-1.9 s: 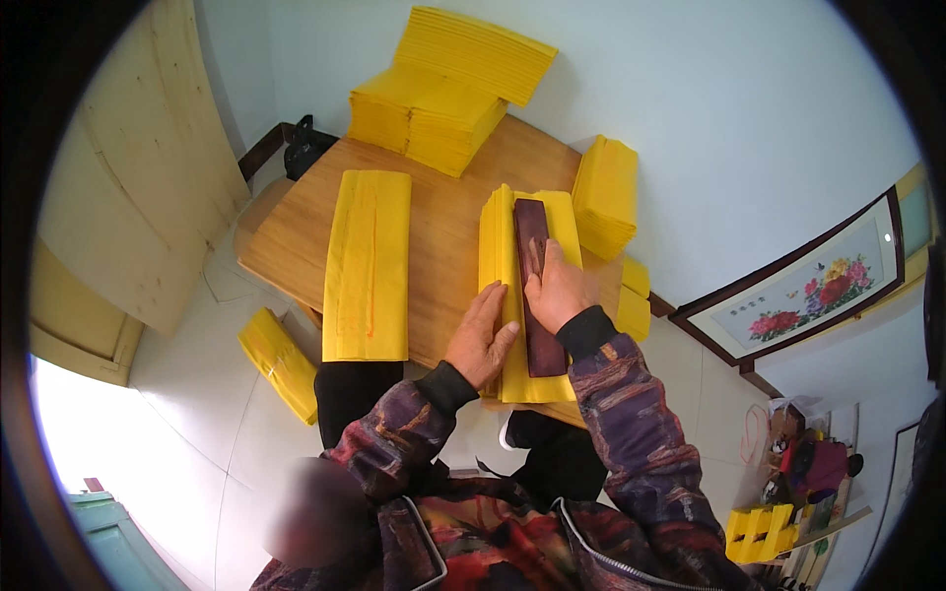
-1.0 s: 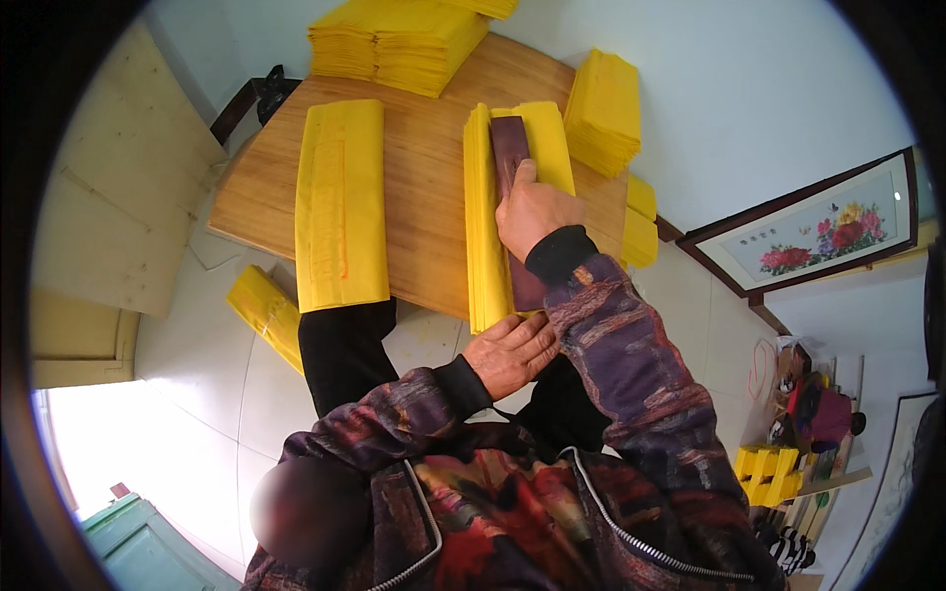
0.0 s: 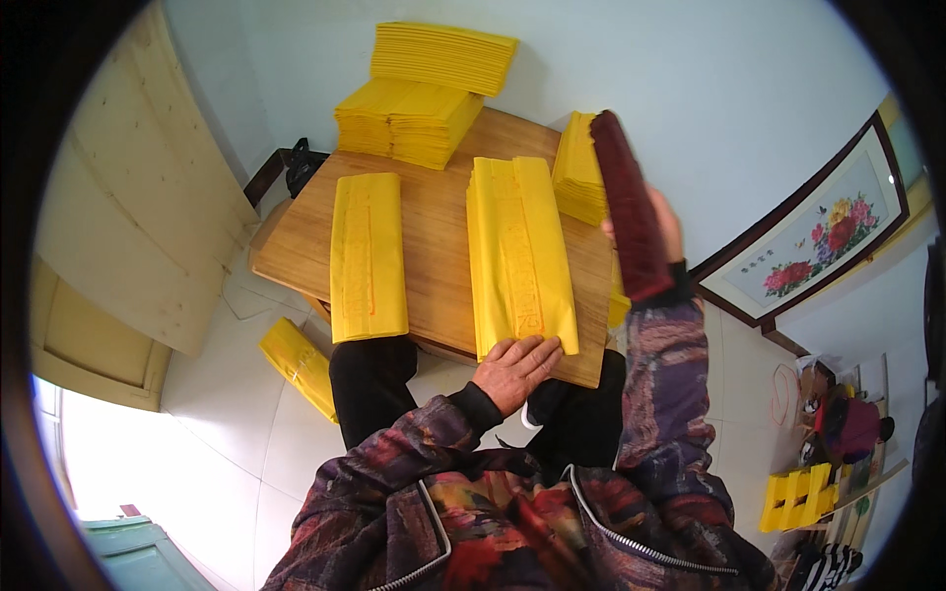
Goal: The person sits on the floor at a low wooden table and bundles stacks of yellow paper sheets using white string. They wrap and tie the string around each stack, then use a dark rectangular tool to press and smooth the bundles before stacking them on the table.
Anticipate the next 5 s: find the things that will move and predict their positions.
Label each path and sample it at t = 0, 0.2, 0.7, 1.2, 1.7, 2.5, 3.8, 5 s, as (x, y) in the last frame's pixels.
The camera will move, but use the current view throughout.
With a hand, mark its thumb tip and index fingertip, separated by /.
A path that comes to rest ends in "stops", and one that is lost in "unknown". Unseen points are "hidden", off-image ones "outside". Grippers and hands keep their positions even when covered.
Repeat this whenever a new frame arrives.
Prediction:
dark red rectangular stamp block: (631, 207) (677, 273) (661, 360) (658, 362) (659, 354) (647, 305) (520, 262) (681, 334)
folded yellow paper sheet: (525, 254) (525, 254) (516, 256) (505, 246) (404, 240) (365, 257) stops
left hand: (533, 376)/(560, 350) (534, 372)/(554, 337) (480, 246)/(466, 247) (470, 235)/(468, 224) (371, 242)/(370, 218) (332, 254)/(326, 236) (547, 389)/(562, 362) (508, 319)/(507, 286)
right hand: (628, 200)/(621, 187) (679, 275)/(674, 256) (650, 373)/(656, 352) (648, 373)/(655, 357) (666, 358)/(660, 347) (667, 292)/(649, 274) (514, 251)/(532, 240) (691, 335)/(682, 326)

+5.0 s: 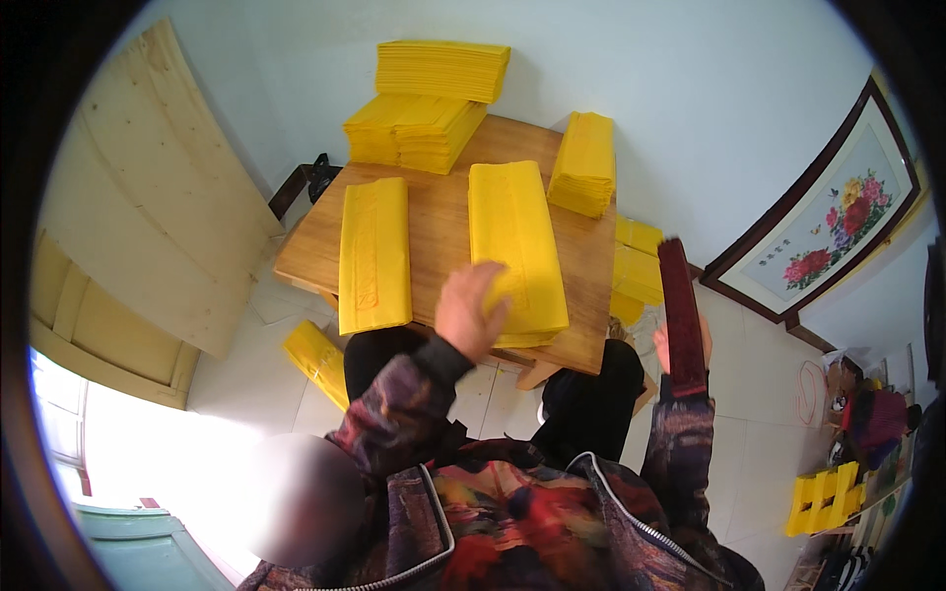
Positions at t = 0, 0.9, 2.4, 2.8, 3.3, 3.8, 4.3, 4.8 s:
dark red rectangular stamp block: (681, 316) (674, 367) (636, 273) (527, 234) (515, 251) (518, 251) (527, 233) (689, 361)
folded yellow paper sheet: (517, 248) (516, 247) (373, 255) (370, 246) stops
left hand: (502, 304)/(500, 272) (486, 235)/(488, 223) (355, 253)/(350, 232) (509, 366)/(514, 343) (535, 372)/(548, 351) (535, 375)/(550, 351) (535, 364)/(550, 336) (478, 268)/(471, 249)
right hand: (691, 317)/(682, 308) (689, 366)/(674, 359) (646, 258)/(637, 240) (524, 219)/(539, 208) (509, 242)/(525, 232) (506, 244)/(524, 234) (533, 206)/(545, 212) (700, 363)/(694, 360)

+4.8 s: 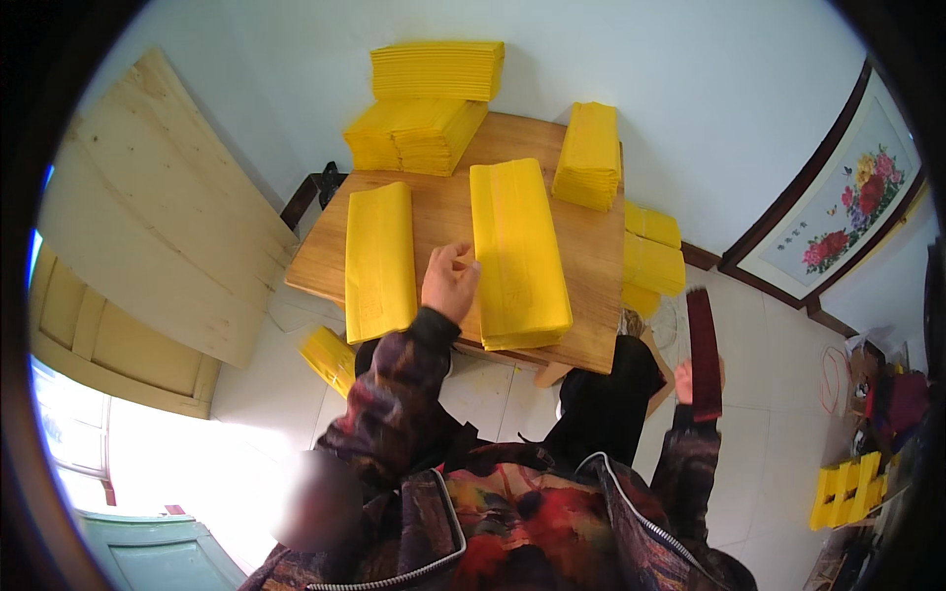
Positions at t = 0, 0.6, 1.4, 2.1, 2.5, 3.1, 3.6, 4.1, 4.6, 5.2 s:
dark red rectangular stamp block: (704, 355) (690, 374) (709, 365) (710, 376) (708, 396) (633, 408) (626, 409) (624, 412) (686, 390) (528, 224)
folded yellow paper sheet: (520, 248) (520, 243) (423, 239) (379, 262) (376, 250) stops
left hand: (480, 268)/(473, 250) (491, 237)/(481, 242) (403, 248)/(402, 227) (354, 266)/(356, 253) (307, 262)/(304, 250) (493, 284)/(460, 240) (429, 262)/(411, 265) (413, 275)/(405, 283) (437, 266)/(454, 262) (469, 281)/(475, 265)
right hand: (715, 356)/(709, 353) (703, 371)/(694, 365) (719, 366)/(711, 362) (722, 377)/(717, 371) (715, 396)/(710, 387) (636, 408)/(644, 414) (619, 408)/(629, 414) (619, 409)/(626, 417) (697, 384)/(689, 386) (526, 206)/(540, 194)

